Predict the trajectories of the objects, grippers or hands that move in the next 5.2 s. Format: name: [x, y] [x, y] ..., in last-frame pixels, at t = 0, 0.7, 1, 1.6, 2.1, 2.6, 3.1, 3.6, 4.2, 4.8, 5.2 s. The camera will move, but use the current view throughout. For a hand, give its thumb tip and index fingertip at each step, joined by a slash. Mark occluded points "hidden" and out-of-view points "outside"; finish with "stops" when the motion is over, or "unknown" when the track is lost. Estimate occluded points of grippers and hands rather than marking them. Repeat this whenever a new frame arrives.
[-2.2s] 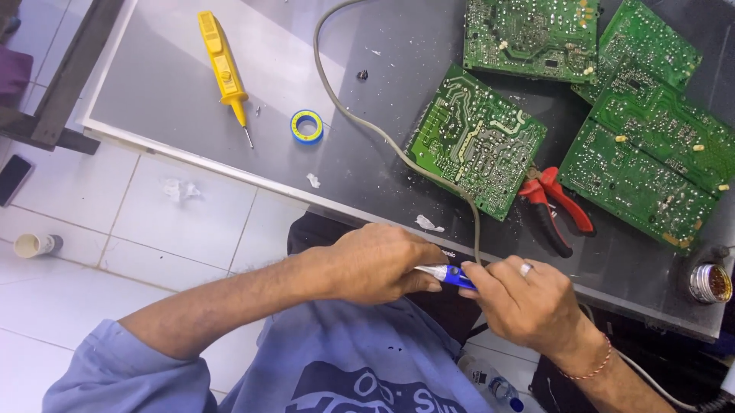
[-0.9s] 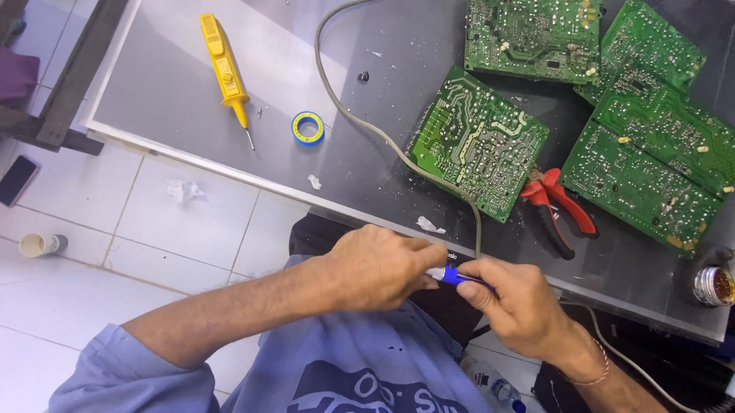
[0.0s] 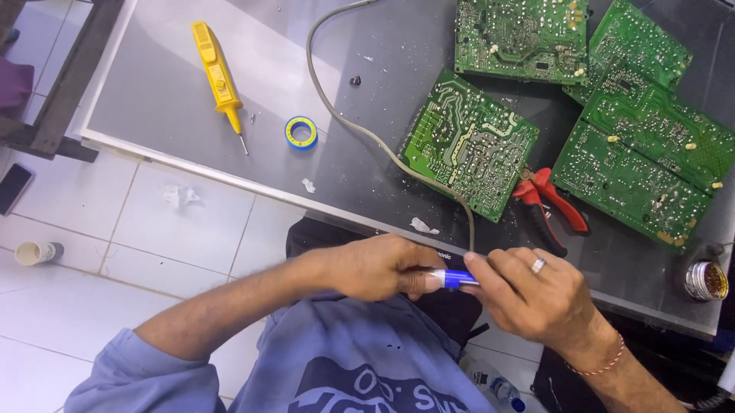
blue and silver desoldering pump: [447, 279] [450, 272] [451, 268] [486, 222] [500, 220] [491, 219] [495, 218] [491, 202] [471, 201] [467, 212] [473, 216]
left hand: [439, 286]/[418, 294] [446, 278]/[416, 279] [448, 275]/[419, 274] [478, 239]/[500, 201] [485, 233]/[487, 235] [491, 231]/[495, 230] [490, 232]/[503, 218] [498, 217]/[518, 185] [476, 213]/[471, 219] [475, 223]/[466, 231] [480, 232]/[469, 237]
right hand: [465, 281]/[470, 256] [459, 287]/[475, 260] [460, 283]/[472, 257] [556, 201]/[519, 175] [545, 192]/[534, 146] [531, 203]/[558, 133] [517, 208]/[541, 140] [542, 205]/[504, 144] [491, 205]/[545, 134] [496, 197]/[527, 154] [513, 192]/[530, 160]

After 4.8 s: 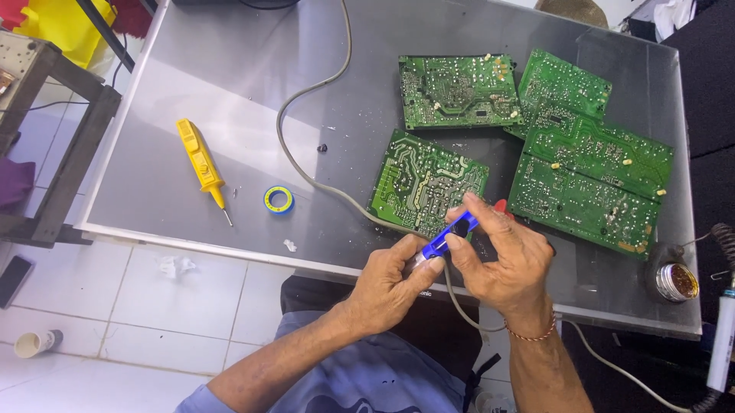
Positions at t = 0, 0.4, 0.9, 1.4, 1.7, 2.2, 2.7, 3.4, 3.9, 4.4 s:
blue and silver desoldering pump: [428, 252] [435, 256] [441, 249] [441, 242] [450, 246] [492, 242] [488, 238] [459, 252] [473, 246] [475, 254]
left hand: [438, 261]/[434, 269] [444, 269]/[438, 274] [450, 269]/[445, 256] [440, 257]/[434, 240] [438, 255]/[433, 244] [422, 290]/[430, 244] [434, 320]/[431, 255] [440, 266]/[438, 255] [455, 267]/[444, 250] [459, 260]/[448, 267]
right hand: [449, 237]/[467, 197] [463, 231]/[470, 202] [479, 223]/[514, 175] [529, 209]/[483, 177] [555, 205]/[511, 230] [587, 197]/[558, 219] [562, 191]/[532, 186] [561, 201]/[523, 238] [570, 204]/[537, 232] [587, 214]/[542, 239]

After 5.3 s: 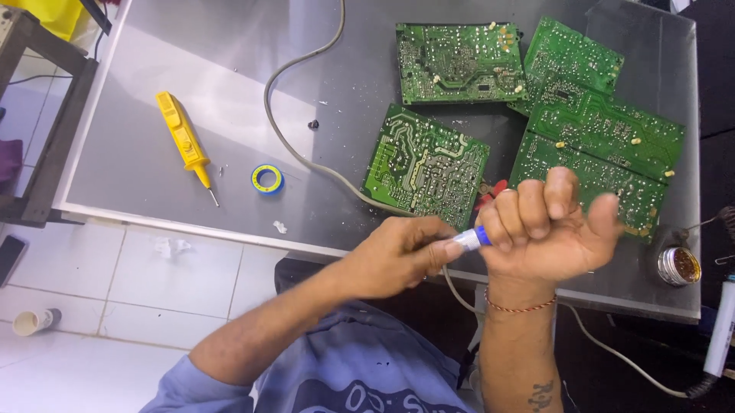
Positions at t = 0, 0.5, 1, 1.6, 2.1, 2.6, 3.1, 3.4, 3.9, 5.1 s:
blue and silver desoldering pump: [479, 236] [476, 229] [469, 214] [453, 222] [460, 233] [463, 229] [459, 227] [456, 236] [452, 239] [440, 241]
left hand: [461, 248]/[453, 260] [455, 241]/[445, 241] [453, 226]/[448, 204] [431, 235]/[428, 217] [435, 239]/[436, 228] [438, 237]/[458, 218] [438, 234]/[452, 218] [446, 241]/[449, 227] [447, 247]/[448, 233] [440, 258]/[437, 239]
right hand: [608, 198]/[556, 220] [600, 192]/[551, 211] [536, 197]/[537, 161] [466, 227]/[461, 215] [472, 242]/[464, 229] [478, 238]/[470, 240] [484, 236]/[478, 233] [465, 250]/[467, 219] [452, 250]/[455, 234] [448, 253]/[443, 234]

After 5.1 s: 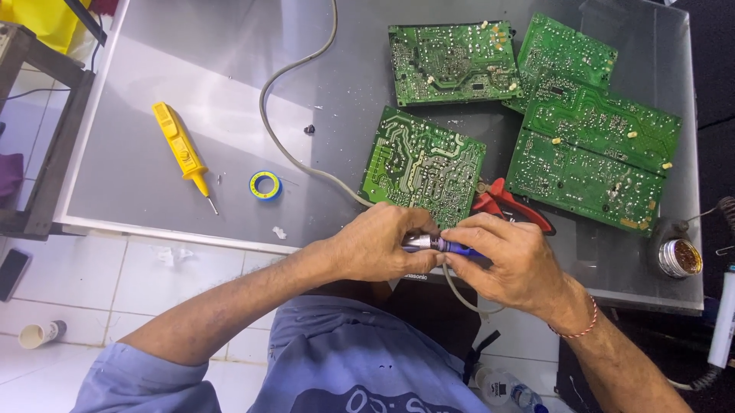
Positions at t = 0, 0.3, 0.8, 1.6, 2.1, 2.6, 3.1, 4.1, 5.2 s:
left hand: [438, 258]/[435, 240] [437, 248]/[439, 232] [428, 249]/[434, 232] [429, 255]/[426, 243] [428, 250]/[424, 245] [430, 248]/[427, 243] [435, 247]/[430, 240] [432, 251]/[427, 246] [432, 244]/[426, 243]

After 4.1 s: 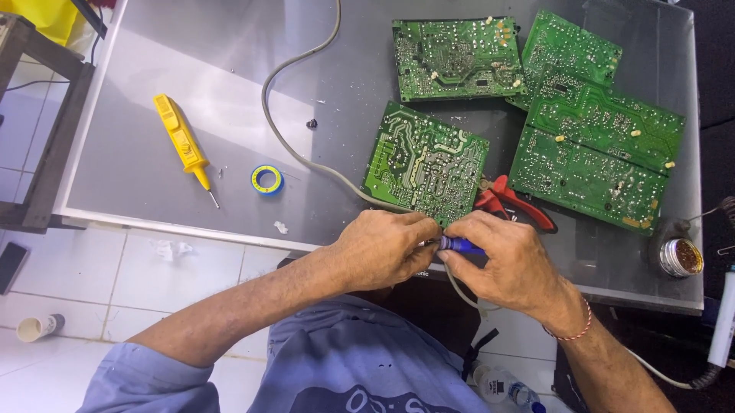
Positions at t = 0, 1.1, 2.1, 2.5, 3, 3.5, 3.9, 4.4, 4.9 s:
left hand: [435, 247]/[430, 242] [435, 240]/[429, 239] [440, 248]/[444, 229] [438, 251]/[438, 235] [439, 249]/[441, 241] [439, 245]/[442, 239] [442, 240]/[446, 239] [441, 244]/[446, 249] [435, 242]/[442, 244]
right hand: [445, 252]/[446, 236] [438, 246]/[442, 240] [460, 244]/[459, 221] [453, 249]/[452, 231] [450, 249]/[446, 234] [449, 248]/[446, 235] [445, 249]/[446, 237] stops

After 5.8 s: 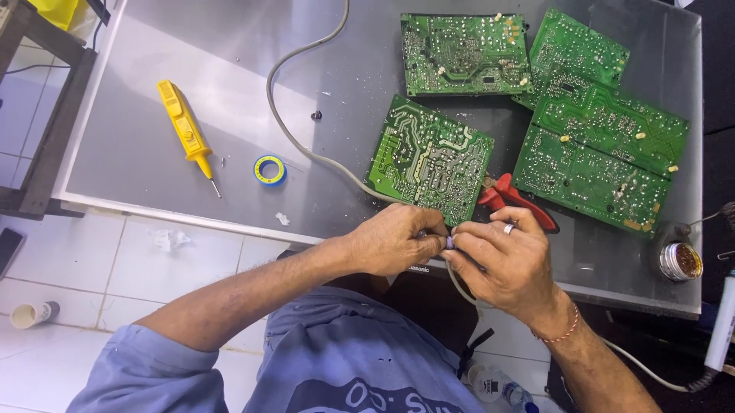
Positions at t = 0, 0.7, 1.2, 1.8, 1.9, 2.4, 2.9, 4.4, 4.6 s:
left hand: [442, 241]/[448, 246] [444, 237]/[445, 241] [441, 238]/[441, 240] [436, 238]/[442, 245] [437, 239]/[441, 245] [439, 262]/[439, 247] [441, 263]/[438, 254] [413, 259]/[443, 215] [428, 261]/[452, 208]
right hand: [443, 250]/[452, 242] [447, 246]/[455, 244] [448, 252]/[445, 243] [446, 248]/[444, 240] [444, 250]/[444, 242] [444, 249]/[448, 245] [446, 245]/[446, 249] [452, 254]/[451, 240] [461, 259]/[456, 239]

